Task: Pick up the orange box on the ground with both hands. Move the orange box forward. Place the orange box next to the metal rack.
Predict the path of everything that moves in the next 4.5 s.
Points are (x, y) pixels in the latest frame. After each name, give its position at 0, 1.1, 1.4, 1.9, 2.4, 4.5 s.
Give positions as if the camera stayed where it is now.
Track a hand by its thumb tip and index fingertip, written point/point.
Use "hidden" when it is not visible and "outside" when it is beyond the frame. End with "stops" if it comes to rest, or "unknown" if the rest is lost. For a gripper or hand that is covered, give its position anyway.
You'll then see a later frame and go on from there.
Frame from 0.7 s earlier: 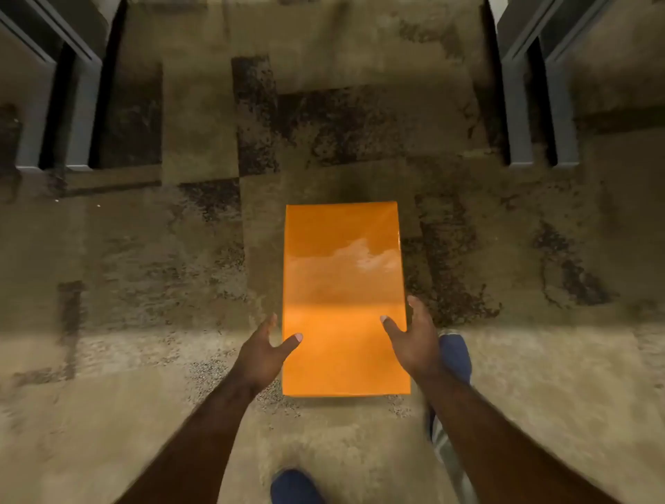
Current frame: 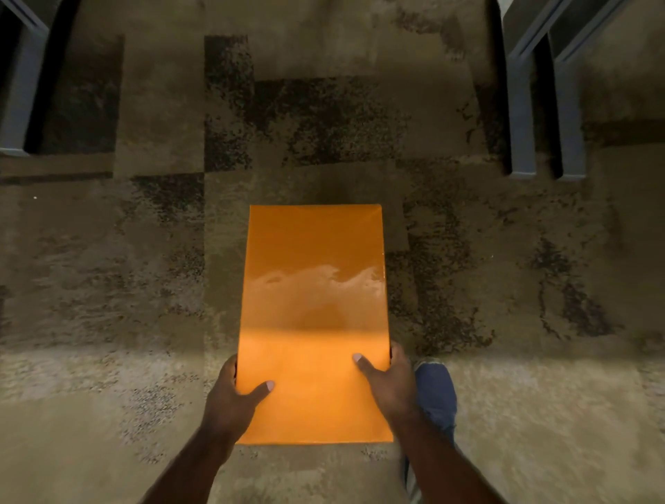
orange box: (315, 320) (405, 211) (404, 213) (411, 208) (405, 211) (486, 97)
left hand: (274, 379)/(248, 355) (371, 258)/(346, 238) (372, 259)/(346, 238) (390, 248)/(370, 205) (364, 234)/(337, 227) (459, 117)/(426, 98)
right hand: (359, 352)/(376, 343) (447, 236)/(460, 227) (446, 238)/(460, 227) (445, 251)/(459, 215) (447, 242)/(474, 219) (510, 132)/(546, 102)

